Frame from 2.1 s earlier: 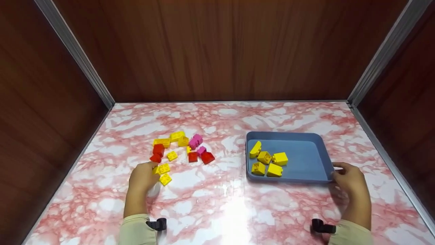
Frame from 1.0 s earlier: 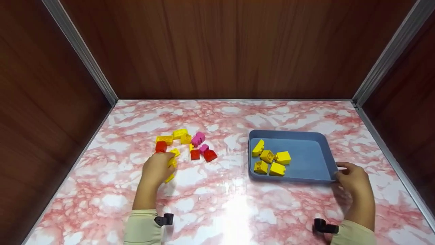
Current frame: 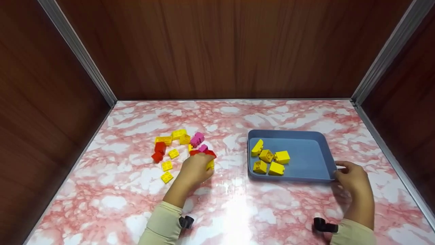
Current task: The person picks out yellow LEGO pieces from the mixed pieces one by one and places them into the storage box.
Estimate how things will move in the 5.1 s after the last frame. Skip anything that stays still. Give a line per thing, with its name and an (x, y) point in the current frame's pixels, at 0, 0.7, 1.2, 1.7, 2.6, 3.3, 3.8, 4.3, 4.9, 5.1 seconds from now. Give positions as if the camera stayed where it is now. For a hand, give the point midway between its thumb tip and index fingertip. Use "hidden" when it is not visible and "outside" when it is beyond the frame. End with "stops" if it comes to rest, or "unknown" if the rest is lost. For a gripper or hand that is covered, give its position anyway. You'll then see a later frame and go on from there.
yellow curved LEGO piece: (211, 165) (245, 152) (256, 139) (260, 135) (256, 139) stops
left hand: (216, 162) (251, 148) (262, 137) (263, 134) (257, 133) (245, 147) (223, 151) (199, 162) (175, 174) (173, 176)

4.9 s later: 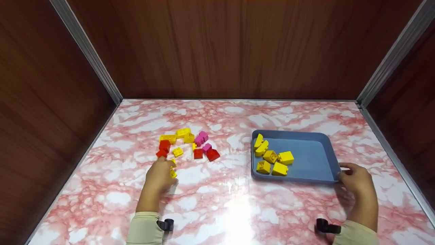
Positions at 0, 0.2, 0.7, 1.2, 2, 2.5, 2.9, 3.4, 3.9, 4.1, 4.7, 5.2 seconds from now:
yellow square LEGO brick: (173, 174) (173, 175) (175, 174) (187, 168) (217, 166) (239, 166) (259, 161) (264, 158) (260, 159) stops
left hand: (179, 172) (177, 174) (179, 173) (191, 166) (222, 165) (245, 164) (264, 160) (266, 159) (262, 155) (259, 156) (236, 158) (218, 160)

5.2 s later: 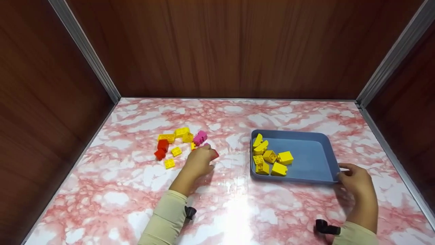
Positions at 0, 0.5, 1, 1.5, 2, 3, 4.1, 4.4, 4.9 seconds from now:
yellow square LEGO brick: (169, 163) (169, 163) (174, 163) (179, 162) (184, 162) (226, 167) (264, 155) (267, 157) (263, 158)
left hand: (217, 160) (198, 159) (180, 158) (180, 161) (188, 160) (233, 166) (265, 154) stops

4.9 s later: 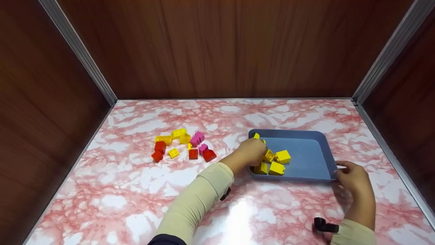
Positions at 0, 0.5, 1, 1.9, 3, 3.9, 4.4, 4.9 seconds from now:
yellow square LEGO brick: (174, 153) (174, 153) (174, 153) (174, 153) (178, 153) (181, 152) (198, 156) (218, 160)
left hand: (261, 156) (254, 154) (240, 157) (202, 155) (180, 153) (185, 150) (201, 155) (220, 158)

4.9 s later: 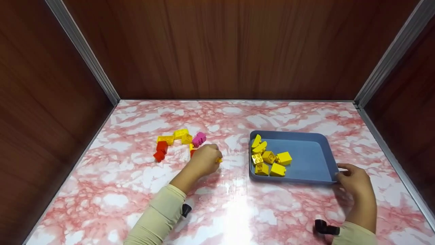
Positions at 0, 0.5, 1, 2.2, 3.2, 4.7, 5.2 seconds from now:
yellow square LEGO brick: (220, 161) (236, 165) (256, 168) (261, 165) (256, 165) stops
left hand: (222, 159) (237, 163) (255, 165) (261, 161) (237, 157) (193, 136) (193, 138)

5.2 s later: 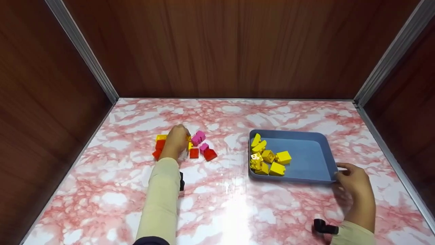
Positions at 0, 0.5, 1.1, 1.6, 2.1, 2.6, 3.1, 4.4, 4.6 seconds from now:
dark yellow LEGO brick: (189, 139) (184, 137) (198, 141) (216, 147) (236, 157) (262, 160) (271, 160) (268, 165) (268, 165)
left hand: (192, 137) (187, 138) (203, 142) (220, 148) (240, 157) (266, 161) (273, 161) (252, 157) (238, 154)

